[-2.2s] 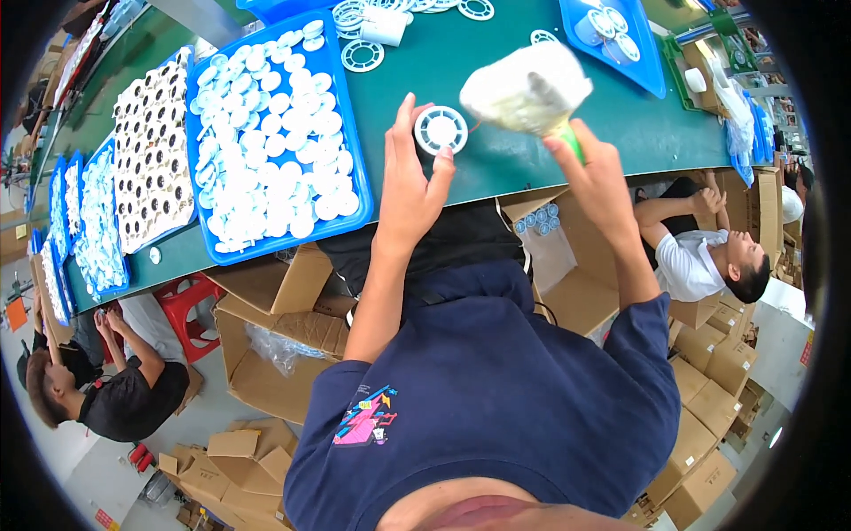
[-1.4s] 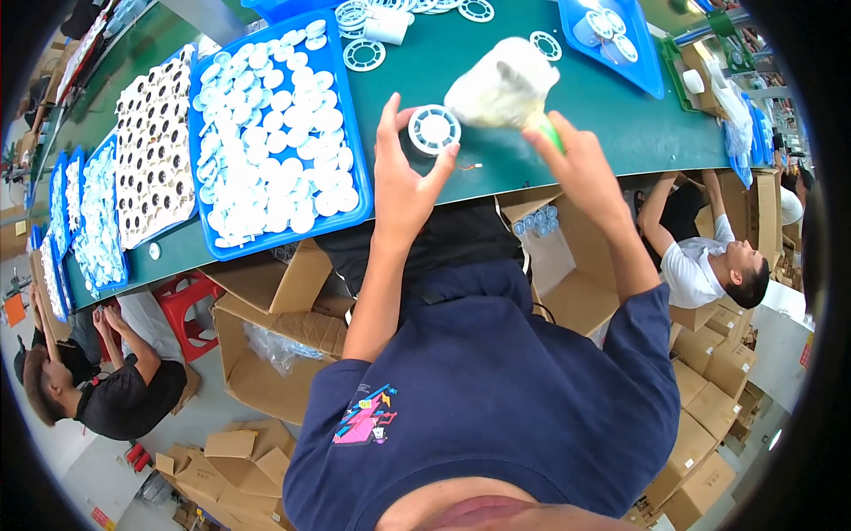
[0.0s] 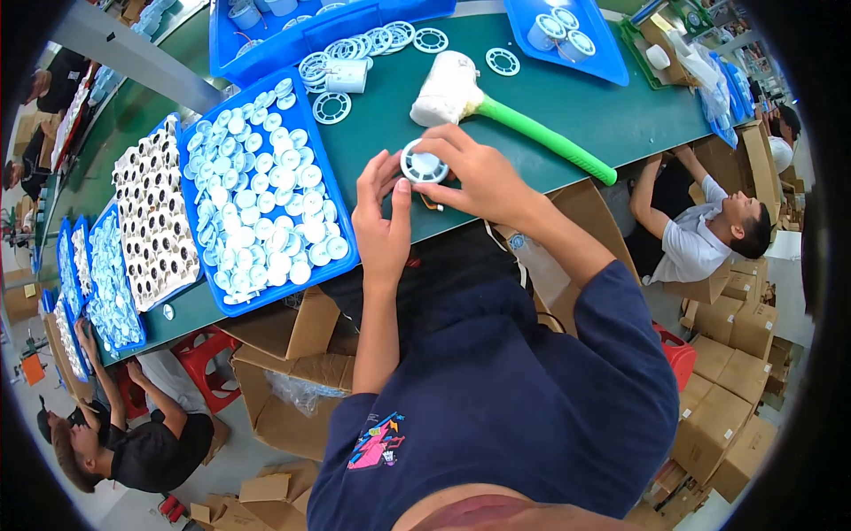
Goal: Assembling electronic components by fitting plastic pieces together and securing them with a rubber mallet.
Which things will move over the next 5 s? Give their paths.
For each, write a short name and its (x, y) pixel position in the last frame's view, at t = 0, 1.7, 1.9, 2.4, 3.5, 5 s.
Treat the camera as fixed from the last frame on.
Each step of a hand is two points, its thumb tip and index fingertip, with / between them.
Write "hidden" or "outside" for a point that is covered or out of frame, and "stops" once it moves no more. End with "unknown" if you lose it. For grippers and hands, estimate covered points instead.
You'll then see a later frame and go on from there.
pale blue wired cylindrical housing: (424, 163) (550, 36) stops
pale blue wired cylindrical housing: (346, 76) (387, 172) (395, 175) (402, 177) (406, 175) (409, 175)
slotted plastic ring cover: (503, 61) (503, 61) (503, 61) (503, 61) (504, 62) (407, 170)
small pale plastic disc: hidden (363, 63) (363, 63) (364, 71) (403, 166) (407, 171)
left hand: (406, 181)/(385, 153) (417, 181)/(367, 154) (420, 188)/(374, 149) (425, 187)/(388, 149) stops
right hand: (424, 188)/(421, 153) (419, 128)/(400, 102) (414, 74)/(404, 62) (376, 77)/(364, 63) (507, 74)/(508, 59) (401, 197)/(403, 157)

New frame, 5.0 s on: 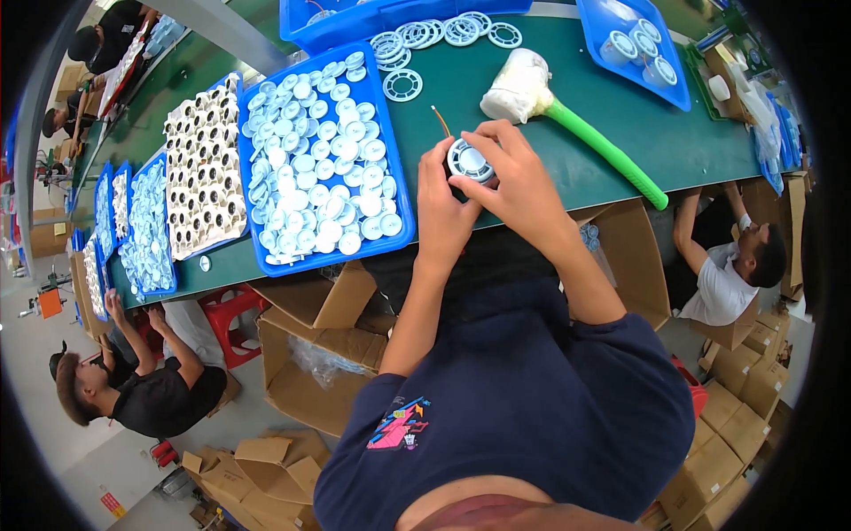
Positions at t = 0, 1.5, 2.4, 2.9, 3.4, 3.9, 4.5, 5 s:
green-handled mallet with wrapped head: (552, 109) (537, 132) (547, 135) (543, 126) (570, 115) (546, 120) (513, 116) (544, 110)
left hand: (487, 183)/(451, 141) (495, 182)/(457, 141) (484, 176)/(442, 128) (483, 176)/(437, 129) (484, 181)/(433, 133) (482, 179)/(433, 130) (480, 183)/(427, 128) (455, 171)/(434, 139)
right hand: (459, 183)/(466, 144) (560, 162)/(575, 176) (565, 171)/(579, 176) (554, 166)/(565, 171) (580, 152)/(582, 155) (566, 149)/(576, 154) (531, 147)/(550, 137) (500, 176)/(505, 143)

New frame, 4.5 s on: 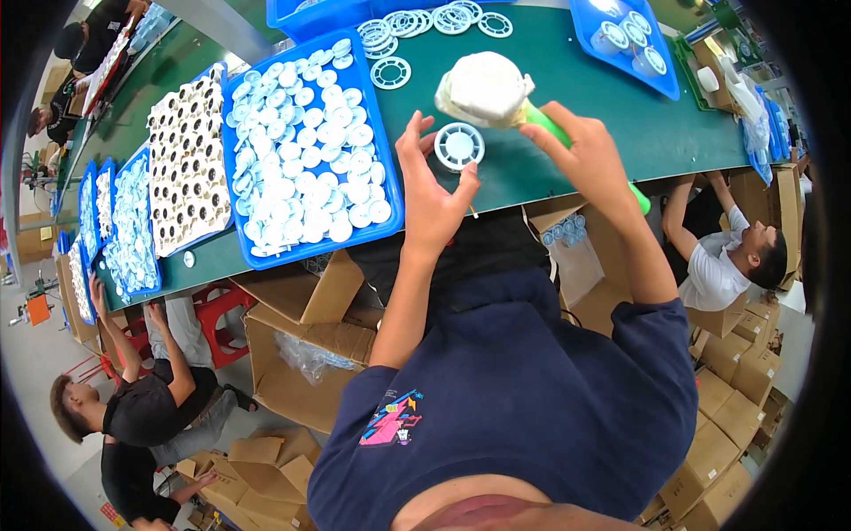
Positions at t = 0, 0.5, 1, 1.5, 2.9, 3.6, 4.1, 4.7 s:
green-handled mallet with wrapped head: (505, 102) (536, 98) stops
pale blue wired cylindrical housing: (457, 149) (467, 155) (572, 39) (600, 40) (597, 37) (598, 34) (583, 34) (582, 35)
slotted plastic ring cover: (459, 146) (469, 154) (584, 40) (599, 37) (596, 33) (598, 31) (583, 31) (583, 33)
left hand: (471, 169)/(417, 114) (446, 157)/(424, 125) (466, 159)/(455, 135) (468, 165)/(460, 143) unknown
right hand: (524, 133)/(542, 123) (492, 162)/(497, 129) (561, 46)/(584, 27) (586, 41)/(600, 29) (583, 40)/(601, 27) (584, 36)/(605, 24) (569, 41)/(590, 25) (566, 42)/(587, 27)

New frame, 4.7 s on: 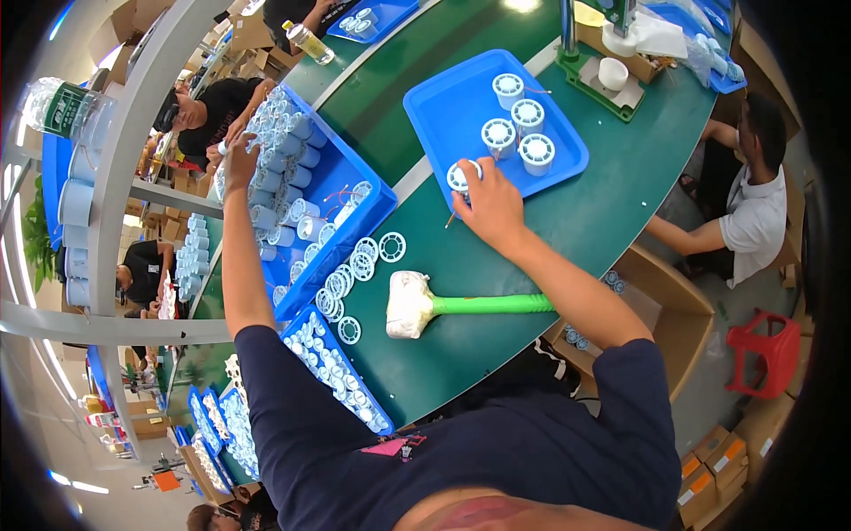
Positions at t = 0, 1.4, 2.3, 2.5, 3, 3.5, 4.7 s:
pale blue wired cylindrical housing: (464, 178) (470, 182) (467, 182) (465, 177) (472, 168) (477, 167) (478, 175)
bunch of three pale blue housings: hidden hidden hidden hidden (323, 311) (380, 360) (381, 363)
left hand: (257, 145)/(253, 132) (270, 161)/(281, 143) (270, 158)/(278, 141) (254, 155)/(267, 141) (308, 324)/(323, 305) (385, 383)/(393, 353) (260, 208)/(261, 188)
right hand: (457, 197)/(462, 167) (466, 196)/(470, 168) (460, 198)/(467, 170) (460, 193)/(465, 163) (465, 181)/(471, 153) (468, 181)/(474, 153) (471, 188)/(477, 160)

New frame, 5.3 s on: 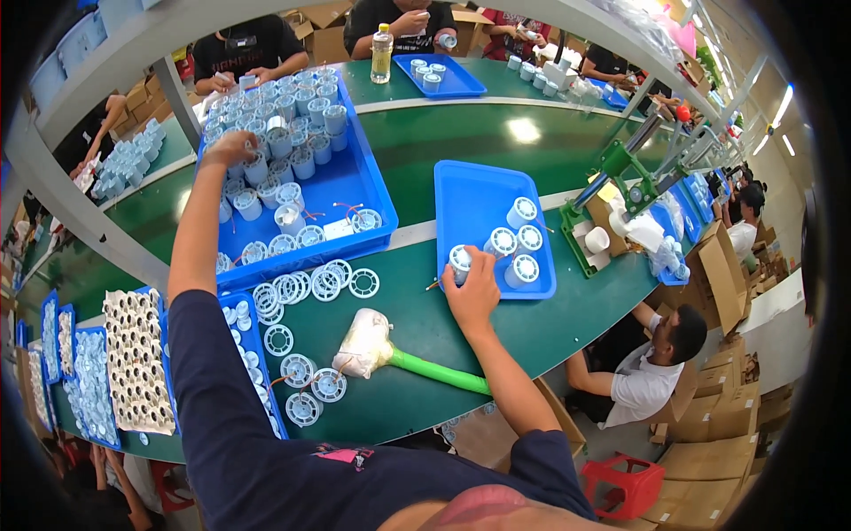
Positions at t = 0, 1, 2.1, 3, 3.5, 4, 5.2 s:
green-handled mallet with wrapped head: (394, 357) (394, 357) (394, 357) (394, 357) (394, 357) (434, 354) (453, 343)
bunch of three pale blue housings: (253, 159) (253, 166) (275, 151) (245, 155) (224, 311) (318, 368) (349, 347)
left hand: (248, 161)/(252, 146) (249, 167)/(254, 146) (268, 155)/(285, 138) (231, 158)/(242, 135) (193, 336)/(211, 316) (284, 389)/(317, 381) (311, 429)/(295, 415)
right hand: (450, 268)/(468, 248) (449, 266)/(467, 248) (449, 272)/(467, 252) (450, 262)/(468, 244) (458, 260)/(490, 235) (438, 360)/(442, 339) (471, 309)/(475, 306)

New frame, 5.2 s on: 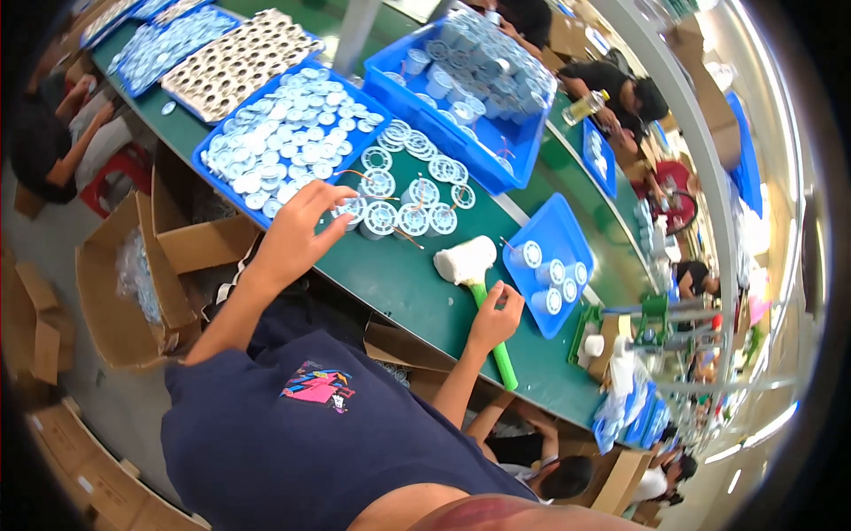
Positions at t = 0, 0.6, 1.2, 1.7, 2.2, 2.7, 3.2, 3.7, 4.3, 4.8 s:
handful of pale plastic discs: hidden hidden hidden hidden (297, 128) (286, 135) (298, 153) (435, 218) (419, 270) (416, 267)
left hand: (347, 220)/(353, 198) (363, 241)/(343, 191) (369, 274)/(371, 222) (363, 267)/(370, 224) (357, 268)/(365, 225) (356, 275)/(358, 228) (358, 271)/(352, 223) (327, 249)/(329, 215) (408, 175)/(403, 171) (396, 150)/(390, 152)
right hand: (499, 285)/(501, 287) (507, 294)/(511, 294) (275, 158)/(321, 127) (290, 131)/(297, 127) (305, 111)/(294, 117) (296, 111)/(288, 111) (306, 126)/(302, 126) (455, 205)/(442, 198) (429, 256)/(418, 253) (427, 252)/(414, 252)

